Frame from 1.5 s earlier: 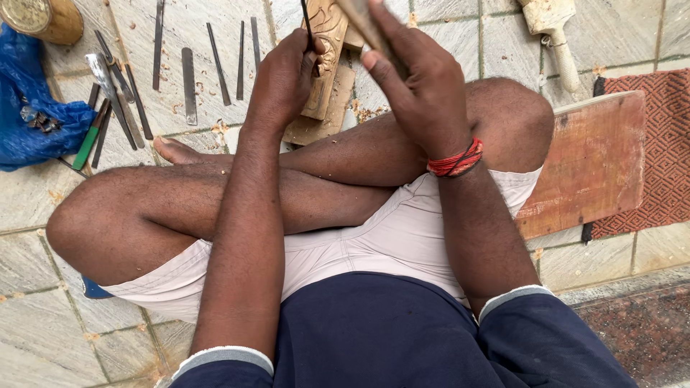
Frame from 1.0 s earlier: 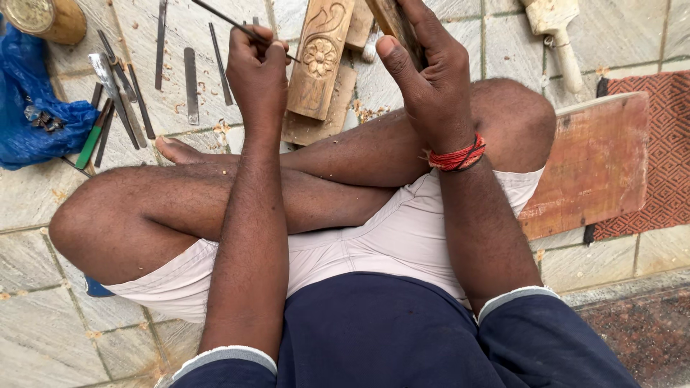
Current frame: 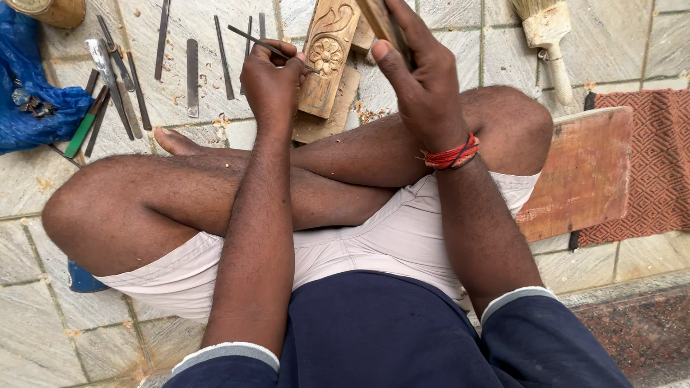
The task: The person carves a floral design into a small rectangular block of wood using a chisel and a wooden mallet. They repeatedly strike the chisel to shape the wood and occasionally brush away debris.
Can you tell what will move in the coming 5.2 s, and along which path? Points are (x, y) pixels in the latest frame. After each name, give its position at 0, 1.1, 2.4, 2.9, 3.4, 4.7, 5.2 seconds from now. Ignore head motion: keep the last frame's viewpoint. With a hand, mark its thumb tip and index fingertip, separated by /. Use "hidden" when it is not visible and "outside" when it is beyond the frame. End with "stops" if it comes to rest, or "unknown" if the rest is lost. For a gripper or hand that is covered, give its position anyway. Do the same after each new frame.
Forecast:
thin dark metal chisel: (274, 50) (244, 63) hidden (374, 63) (401, 55) (395, 58) (387, 56)
long flat wooden mallet: (377, 15) outside outside outside (541, 15) (447, 32) (491, 21)
wood block with floral carving: (326, 54) (326, 54) (339, 64) (334, 39) stops
rough flat wooden plank: (346, 71) (346, 71) (342, 52) (330, 28) stops
left hand: (298, 56)/(291, 54) (267, 51)/(260, 50) (326, 102)/(309, 89) (387, 69)/(390, 55) (418, 49)/(422, 57) (410, 50)/(411, 62) (423, 33)/(419, 44)
right hand: (374, 48)/(384, 1) (370, 39)/(370, 1) (358, 38)/(361, 42) (492, 5)/(471, 6) (550, 24)/(512, 15) (447, 95)/(466, 70) (479, 82)/(489, 55)

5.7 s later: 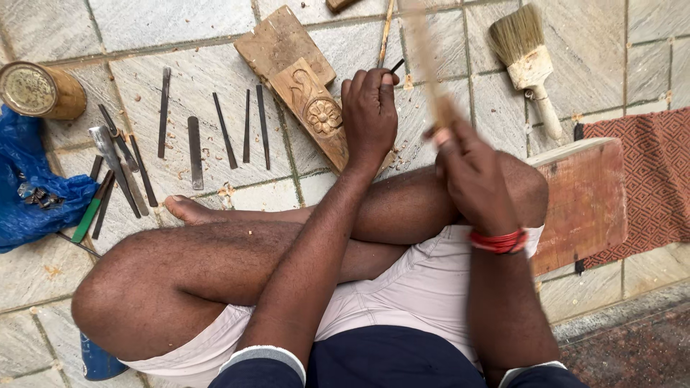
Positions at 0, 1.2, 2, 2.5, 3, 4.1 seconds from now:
thin dark metal chisel: (372, 92) (370, 92) (378, 108) (378, 104) (367, 84) (287, 110)
long flat wooden mallet: (428, 70) (407, 66) (421, 66) (478, 60) (461, 57) (449, 52)
left hand: (386, 77)/(391, 83) (380, 82)/(383, 88) (392, 95)/(396, 102) (396, 96)/(395, 99) (379, 72)/(380, 78) (311, 122)/(314, 118)
right hand: (444, 133)/(453, 93) (438, 131)/(437, 105) (439, 134)/(451, 105) (460, 119)/(466, 93) (447, 117)/(454, 86) (449, 129)/(451, 101)

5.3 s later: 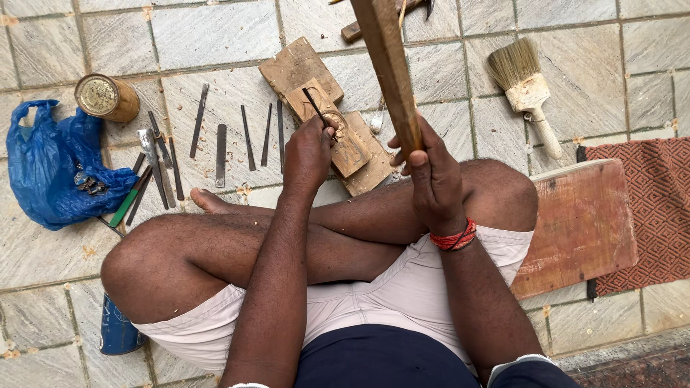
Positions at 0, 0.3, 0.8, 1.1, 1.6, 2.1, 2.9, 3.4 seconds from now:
thin dark metal chisel: (319, 114) (323, 115) (328, 120) (307, 115) (320, 113) (320, 126) (324, 130) (304, 116)
long flat wooden mallet: (390, 63) (381, 71) (330, 95) (355, 63) (362, 69) (340, 93) (374, 69) (379, 71)
left hand: (332, 130)/(332, 130) (331, 131)/(331, 129) (328, 137)/(327, 122) (322, 132)/(316, 127) (328, 133)/(324, 125) (320, 129)/(315, 125) (330, 134)/(324, 133) (323, 129)/(316, 120)
right hand: (414, 156)/(412, 114) (396, 159)/(409, 118) (377, 157)/(378, 120) (389, 152)/(402, 112) (387, 157)/(400, 120) (381, 160)/(387, 123) (399, 146)/(416, 107) (398, 145)/(415, 106)

